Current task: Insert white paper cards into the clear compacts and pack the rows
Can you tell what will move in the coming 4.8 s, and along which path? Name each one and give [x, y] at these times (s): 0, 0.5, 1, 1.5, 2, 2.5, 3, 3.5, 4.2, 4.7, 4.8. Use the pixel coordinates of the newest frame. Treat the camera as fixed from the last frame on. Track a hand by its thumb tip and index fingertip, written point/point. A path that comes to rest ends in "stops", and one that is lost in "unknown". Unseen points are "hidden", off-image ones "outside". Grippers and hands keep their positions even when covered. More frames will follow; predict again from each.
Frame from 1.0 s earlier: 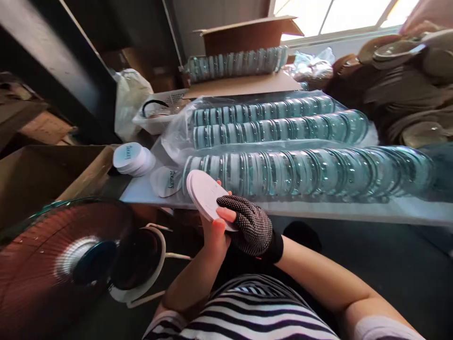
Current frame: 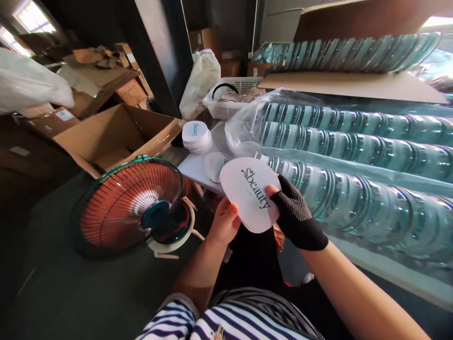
stack of white printed paper cards: [251, 194] [254, 199] [266, 206] [276, 209] [283, 209] [284, 210] [285, 208] [294, 210] [338, 234] [385, 254] [385, 254]
left hand: [236, 204]/[246, 191] [248, 215]/[255, 184] [262, 219]/[262, 190] [277, 225]/[272, 198] [286, 225]/[280, 194] [283, 221]/[265, 183] [272, 215]/[268, 205] unknown
right hand: [267, 185]/[263, 174] [263, 185]/[252, 178] [276, 190]/[261, 182] [287, 194]/[271, 182] [296, 196]/[281, 185] [301, 198]/[284, 188] [301, 200]/[289, 190] [313, 208]/[303, 197] [361, 235]/[343, 225] [399, 263]/[413, 243] [399, 263]/[410, 243]

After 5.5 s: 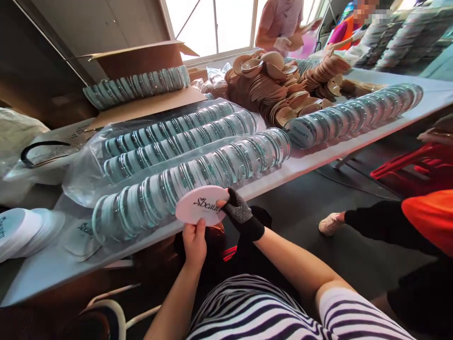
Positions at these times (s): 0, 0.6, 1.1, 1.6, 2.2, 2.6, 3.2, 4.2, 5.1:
stack of white printed paper cards: [202, 205] [206, 248] [206, 226] [211, 232] [219, 190] [253, 112] [271, 114] [269, 116] [273, 112]
white printed paper card: hidden hidden hidden hidden hidden [320, 151] [300, 154] [281, 150] hidden
right hand: [219, 198]/[221, 198] [215, 225]/[211, 224] [220, 218]/[216, 215] [232, 227]/[218, 222] [239, 206]/[236, 199] [340, 157]/[336, 167] [317, 153]/[314, 157] [283, 156]/[282, 159] [307, 110]/[299, 112]

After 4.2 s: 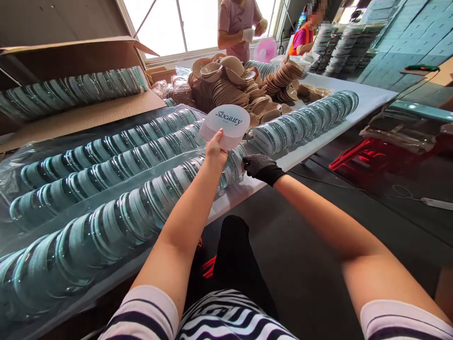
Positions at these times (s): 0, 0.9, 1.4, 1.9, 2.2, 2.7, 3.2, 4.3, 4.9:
stack of white printed paper cards: [225, 126] [227, 123] [207, 128] [198, 138] [200, 138] [200, 137] [204, 134] [170, 144] [172, 143]
white printed paper card: hidden hidden [263, 118] [238, 174] [232, 171] hidden hidden hidden hidden
white printed paper card: hidden hidden hidden hidden hidden hidden hidden [230, 183] [211, 175]
left hand: [222, 130]/[220, 125] [226, 131]/[221, 125] [210, 136]/[204, 127] [196, 141]/[188, 135] [197, 141]/[190, 136] [198, 141]/[192, 136] [206, 141]/[202, 138] [166, 150]/[162, 144] [166, 150]/[163, 143]
right hand: [244, 167]/[243, 169] [259, 121]/[254, 122] [265, 141]/[263, 136] [245, 172]/[248, 170] [239, 165]/[242, 164] [229, 178]/[228, 179] unknown

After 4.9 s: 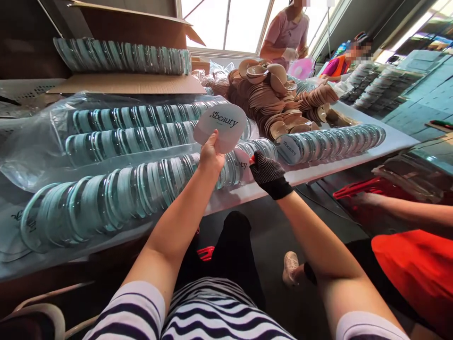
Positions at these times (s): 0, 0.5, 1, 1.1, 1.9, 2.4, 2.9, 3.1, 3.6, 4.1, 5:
stack of white printed paper cards: [221, 127] [220, 128] [222, 127] [228, 125] [199, 122] [196, 129] [198, 129] [197, 129] [200, 129] [199, 129] [137, 151]
white printed paper card: hidden hidden hidden hidden [285, 129] [246, 187] [231, 171] [225, 166] hidden hidden hidden
left hand: [215, 131]/[211, 124] [215, 132]/[211, 126] [223, 132]/[219, 125] [227, 134]/[221, 125] [200, 130]/[192, 124] [193, 131]/[189, 126] [194, 131]/[189, 126] [195, 131]/[190, 126] [195, 131]/[191, 126] [196, 133]/[191, 127] [139, 158]/[126, 150]
right hand: [253, 161]/[253, 160] [240, 173]/[240, 175] [260, 135]/[255, 136] [256, 129]/[256, 122] [288, 147]/[293, 138] [255, 186]/[256, 175] [241, 168]/[241, 167] [230, 166]/[230, 166] [224, 168]/[225, 170] [220, 170]/[222, 172] [230, 162]/[233, 166]

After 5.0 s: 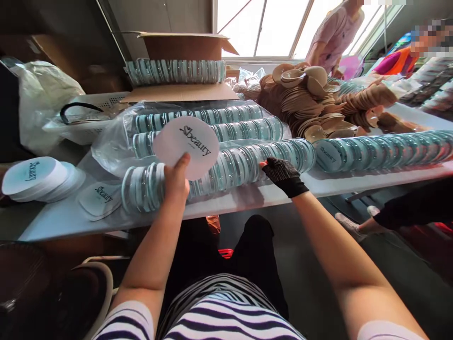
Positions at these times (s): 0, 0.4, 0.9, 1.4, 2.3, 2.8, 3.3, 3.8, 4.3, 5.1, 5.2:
stack of white printed paper cards: [186, 147] [221, 155] [219, 125] [226, 130] [228, 131] [229, 131] [200, 132] [200, 135] [203, 135] [209, 136] [205, 136]
white printed paper card: hidden hidden [285, 157] [252, 168] hidden hidden hidden hidden hidden hidden hidden
white printed paper card: hidden hidden hidden hidden hidden hidden [264, 174] [233, 172] [229, 170] hidden hidden
left hand: [189, 153]/[178, 146] [221, 162]/[213, 157] [217, 128]/[212, 123] [221, 132]/[219, 128] [223, 133]/[220, 128] [230, 137]/[224, 133] [197, 133]/[193, 128] [198, 136]/[195, 133] [199, 138]/[196, 134] [209, 139]/[205, 137] [208, 140]/[204, 138]
right hand: [262, 163]/[264, 168] [243, 167]/[250, 140] [300, 159]/[306, 150] [260, 165]/[260, 158] [243, 178]/[240, 179] [249, 131]/[252, 113] [281, 171]/[284, 155] [237, 168]/[239, 160] [235, 167]/[233, 168] unknown

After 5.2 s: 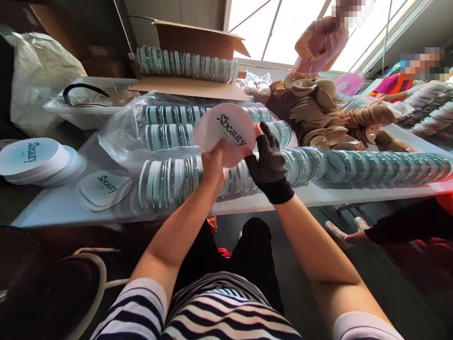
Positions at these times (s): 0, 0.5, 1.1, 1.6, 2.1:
stack of white printed paper cards: [224, 134] [194, 128] [196, 131] stops
white printed paper card: hidden [263, 176] [234, 179] [226, 177] [223, 180]
left hand: [227, 138]/[222, 135] [194, 130]/[188, 123] [192, 133]/[189, 128] [195, 134]/[192, 129] [195, 133]/[192, 129]
right hand: [246, 148]/[250, 126] [279, 180]/[282, 165] [240, 175]/[239, 161] [235, 174]/[236, 174] [224, 185]/[223, 185]

